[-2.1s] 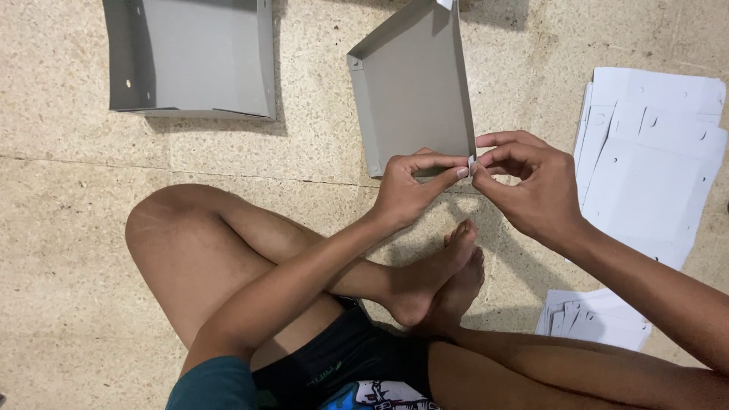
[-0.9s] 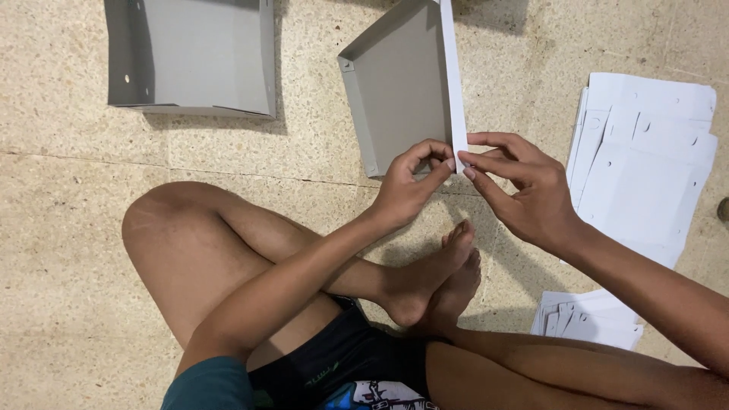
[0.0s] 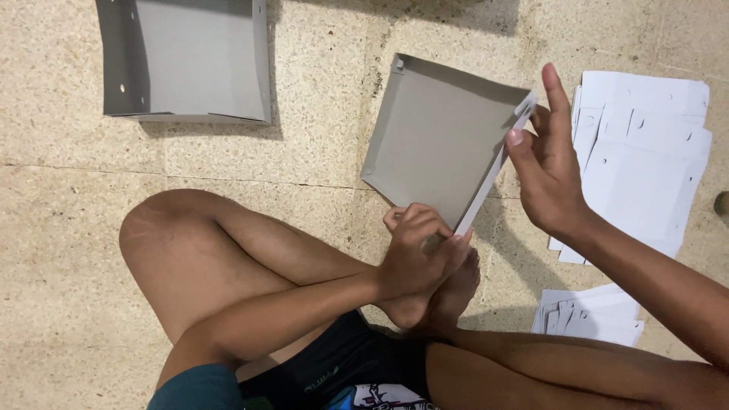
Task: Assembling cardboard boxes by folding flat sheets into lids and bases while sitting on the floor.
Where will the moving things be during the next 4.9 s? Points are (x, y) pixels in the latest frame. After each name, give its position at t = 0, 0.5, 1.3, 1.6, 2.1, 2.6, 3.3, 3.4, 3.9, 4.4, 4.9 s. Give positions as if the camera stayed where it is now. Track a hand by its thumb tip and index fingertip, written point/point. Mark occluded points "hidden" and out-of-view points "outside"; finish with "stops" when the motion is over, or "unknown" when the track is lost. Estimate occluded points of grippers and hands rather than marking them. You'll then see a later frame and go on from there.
shallow white cardboard lid with grey interior: (444, 141) (414, 149) (417, 145) (415, 141) (410, 143) (408, 145) (408, 125) (405, 122) (377, 119) (416, 96) (428, 104)
left hand: (467, 237)/(453, 244) (477, 157)/(484, 140) (479, 158)/(487, 150) (477, 159)/(484, 146) (475, 160)/(478, 145) (473, 162)/(477, 144) (492, 175)/(502, 157) (483, 162)/(491, 149) (412, 180)/(423, 148) (374, 181)/(378, 161) (363, 173)/(373, 157)
right hand: (514, 136)/(541, 74) (479, 162)/(480, 112) (506, 148)/(505, 140) (503, 152)/(503, 141) (497, 160)/(497, 145) (490, 167)/(492, 153) (500, 180)/(522, 145) (498, 188)/(510, 142) (491, 246)/(469, 228) (473, 158)/(471, 139) (471, 162)/(475, 158)

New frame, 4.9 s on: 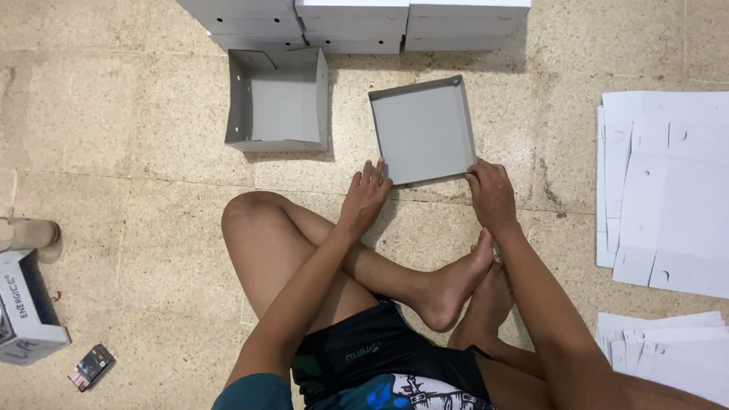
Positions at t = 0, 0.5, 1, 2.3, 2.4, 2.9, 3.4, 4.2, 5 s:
shallow white cardboard lid with grey interior: (423, 131) (418, 132) (417, 133) (390, 132) (392, 132) (404, 128) (404, 134) (412, 139) (421, 133)
left hand: (377, 194)/(384, 179) (381, 188)/(382, 184) (383, 185)/(377, 179) (378, 165)/(345, 157) (378, 168)/(342, 153) (377, 187)/(365, 169) (377, 184)/(363, 172) (364, 180)/(364, 172) (381, 178)/(368, 164)
right hand: (466, 174)/(470, 170) (461, 176)/(464, 174) (458, 179)/(463, 172) (452, 177)/(453, 184) (454, 175)/(460, 167) (449, 168)/(454, 150) (451, 170)/(454, 163) (459, 177)/(461, 179) (457, 190)/(469, 176)

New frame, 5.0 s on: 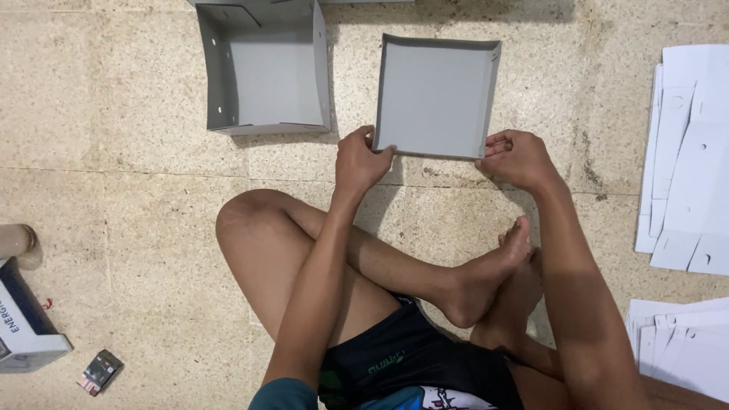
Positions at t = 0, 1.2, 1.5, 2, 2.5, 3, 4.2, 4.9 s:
shallow white cardboard lid with grey interior: (436, 98) (463, 133) (558, 135) (571, 100) (485, 42) (381, 50) (421, 128) (410, 126)
deep grey cardboard box base with holes: (265, 71) (336, 125) (345, 183) (372, 144) (379, 145) (374, 141) (402, 155) (395, 153)
left hand: (389, 151)/(374, 134) (381, 180)/(385, 154) (391, 212)/(383, 180) (368, 177)/(324, 151) (355, 180)/(324, 150) (355, 182)/(324, 151) (368, 183)/(340, 141) (374, 188)/(362, 143)
right hand: (475, 167)/(488, 149) (519, 134)/(513, 141) (617, 116)/(621, 127) (644, 93)/(665, 87) (519, 43)/(535, 36) (415, 51)/(427, 50) (424, 201)/(419, 174) (436, 187)/(473, 129)

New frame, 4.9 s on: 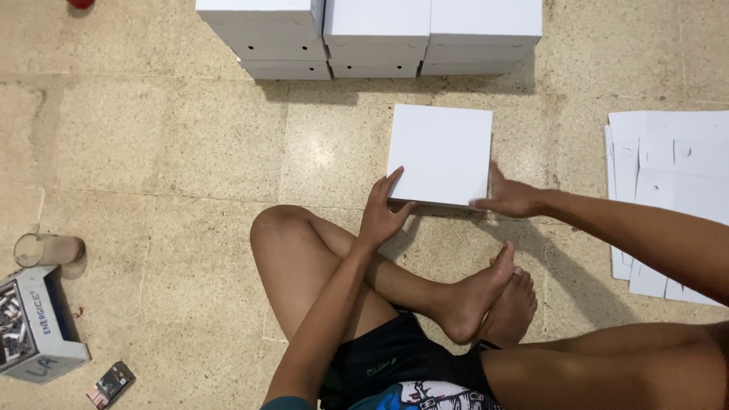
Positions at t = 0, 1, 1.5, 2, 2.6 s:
shallow white cardboard lid with grey interior: (441, 155) (429, 165) (440, 159) (432, 84) outside
deep grey cardboard box base with holes: (439, 166) (428, 173) (439, 167) (432, 103) (420, 10)
left hand: (413, 203)/(404, 168) (385, 175)/(366, 157) (402, 183)/(389, 184) (369, 175)/(352, 162) (395, 195)/(371, 173)
right hand: (464, 202)/(489, 160) (488, 194)/(488, 148) (466, 196)/(469, 199) (487, 127)/(482, 122) outside

